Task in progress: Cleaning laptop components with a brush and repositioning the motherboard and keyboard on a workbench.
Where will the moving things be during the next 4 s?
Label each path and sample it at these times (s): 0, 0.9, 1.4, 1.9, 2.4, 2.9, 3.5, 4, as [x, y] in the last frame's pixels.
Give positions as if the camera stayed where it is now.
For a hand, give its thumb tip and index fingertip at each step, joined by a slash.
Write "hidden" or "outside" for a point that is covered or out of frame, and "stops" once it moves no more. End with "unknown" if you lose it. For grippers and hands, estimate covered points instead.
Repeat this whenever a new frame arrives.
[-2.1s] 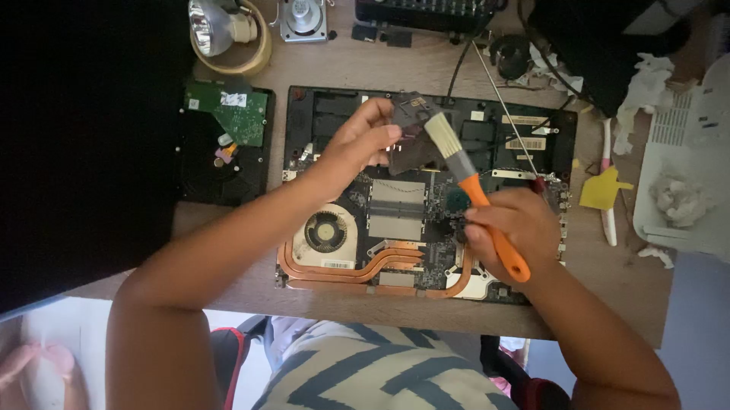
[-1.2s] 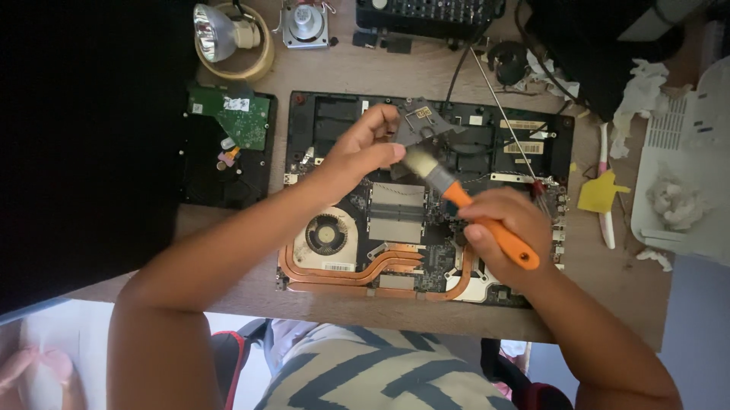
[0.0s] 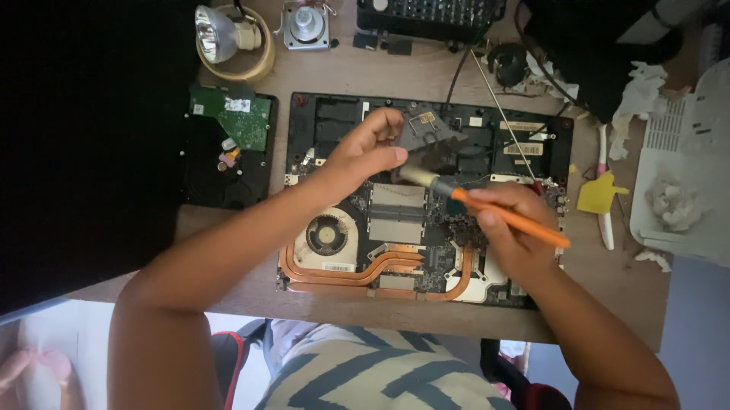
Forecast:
orange-handled paintbrush: [482, 206] [476, 208] [484, 202] [479, 211] [469, 210] [467, 213] [470, 218] [476, 214]
right hand: [479, 209]/[470, 193] [467, 214]/[462, 195] [475, 206]/[473, 188] [476, 212]/[470, 199] [462, 216]/[459, 198] [460, 217]/[459, 199] [462, 227]/[457, 209] [465, 230]/[465, 208]

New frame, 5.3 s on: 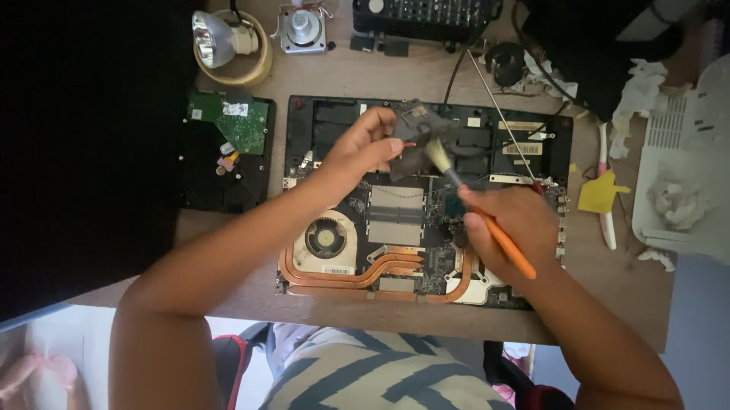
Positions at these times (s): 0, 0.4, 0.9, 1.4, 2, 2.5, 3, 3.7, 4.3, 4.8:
orange-handled paintbrush: [479, 211] [487, 204] [470, 222] [477, 208] [486, 204] [479, 208] [470, 211] [471, 210] [476, 202] [463, 219]
right hand: [471, 222]/[463, 199] [479, 213]/[472, 194] [461, 224]/[454, 210] [467, 222]/[460, 199] [478, 216]/[470, 195] [474, 214]/[461, 196] [460, 216]/[452, 200] [462, 221]/[454, 203] [465, 210]/[458, 189] [454, 232]/[445, 213]

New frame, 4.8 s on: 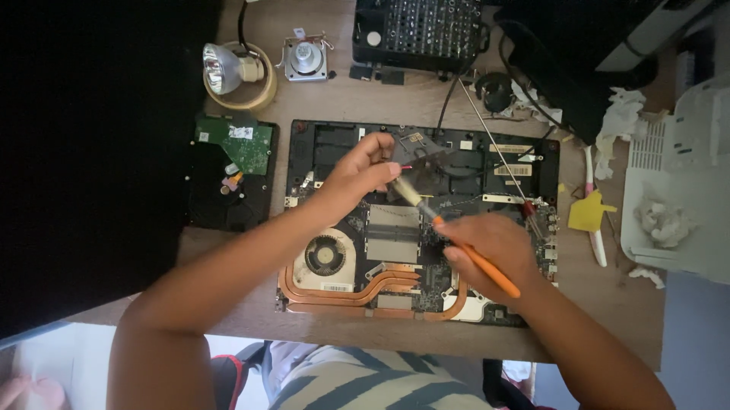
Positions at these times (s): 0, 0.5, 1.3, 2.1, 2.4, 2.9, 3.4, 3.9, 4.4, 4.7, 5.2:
orange-handled paintbrush: [455, 237] [451, 238] [448, 235] [448, 236] [454, 239] [450, 233] [463, 224] [470, 229] [456, 243] [471, 231] [457, 228]
right hand: [447, 250]/[438, 231] [442, 247]/[438, 233] [441, 245]/[434, 228] [437, 246]/[433, 228] [445, 251]/[438, 235] [440, 243]/[436, 230] [451, 231]/[447, 216] [469, 244]/[454, 229] [447, 252]/[439, 233] [466, 247]/[459, 233] [449, 238]/[441, 221]

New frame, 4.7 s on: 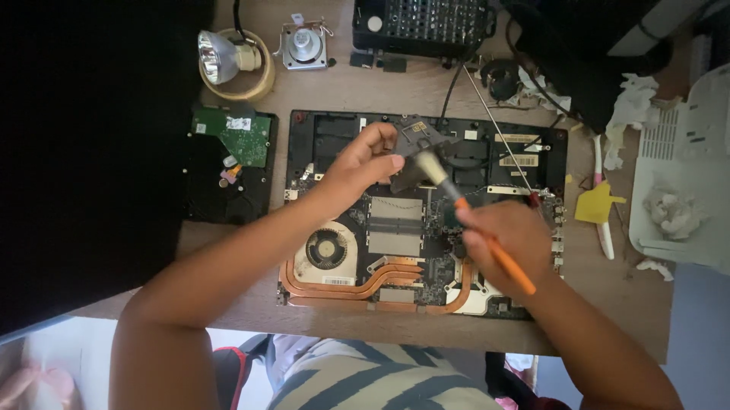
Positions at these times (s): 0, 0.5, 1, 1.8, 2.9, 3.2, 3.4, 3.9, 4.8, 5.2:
orange-handled paintbrush: [476, 222] [462, 219] stops
right hand: [471, 239]/[463, 224] [453, 229]/[446, 212] stops

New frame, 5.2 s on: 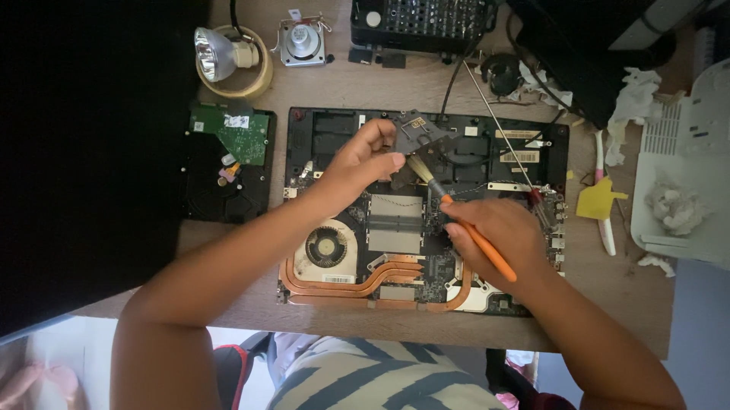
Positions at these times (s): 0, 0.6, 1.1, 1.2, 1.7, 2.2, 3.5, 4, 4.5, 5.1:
orange-handled paintbrush: [461, 218] [461, 217] [463, 217] [468, 213] [480, 211] [480, 212] [471, 218] [456, 227] stops
right hand: [451, 229]/[446, 211] [451, 227]/[446, 208] [452, 223]/[446, 207] [457, 221]/[451, 205] [467, 221]/[462, 203] [465, 223]/[460, 205] [459, 230]/[452, 212] [446, 246]/[437, 226] [443, 246]/[434, 225] [443, 237]/[438, 221]

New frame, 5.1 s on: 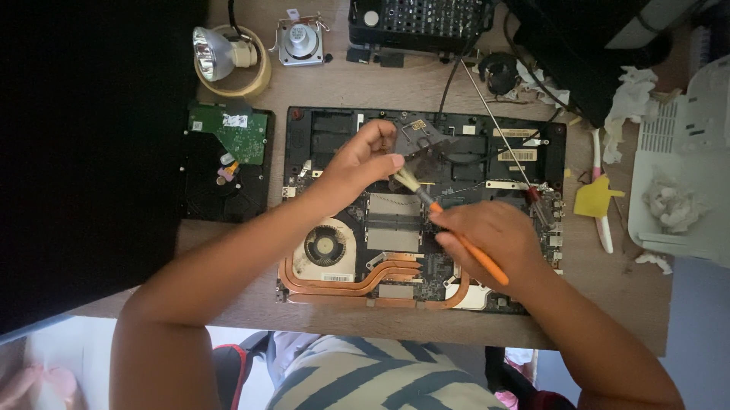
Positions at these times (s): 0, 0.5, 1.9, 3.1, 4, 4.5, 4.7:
orange-handled paintbrush: [451, 225] [454, 221] [500, 230] [481, 252] [494, 221] [494, 233] [482, 225]
black plastic laptop fan housing: [419, 150] [419, 150] [399, 142] [413, 163] [409, 172] stops
left hand: [398, 158]/[398, 144] [396, 154]/[397, 136] [365, 131]/[405, 129] [413, 199]/[416, 138] [409, 205]/[418, 147] [415, 214]/[423, 149] [414, 208]/[421, 147]
right hand: [441, 235]/[435, 219] [444, 243]/[438, 229] [482, 233]/[489, 238] [468, 258]/[458, 239] [490, 240]/[489, 227] [467, 235]/[465, 217] [467, 242]/[468, 231]

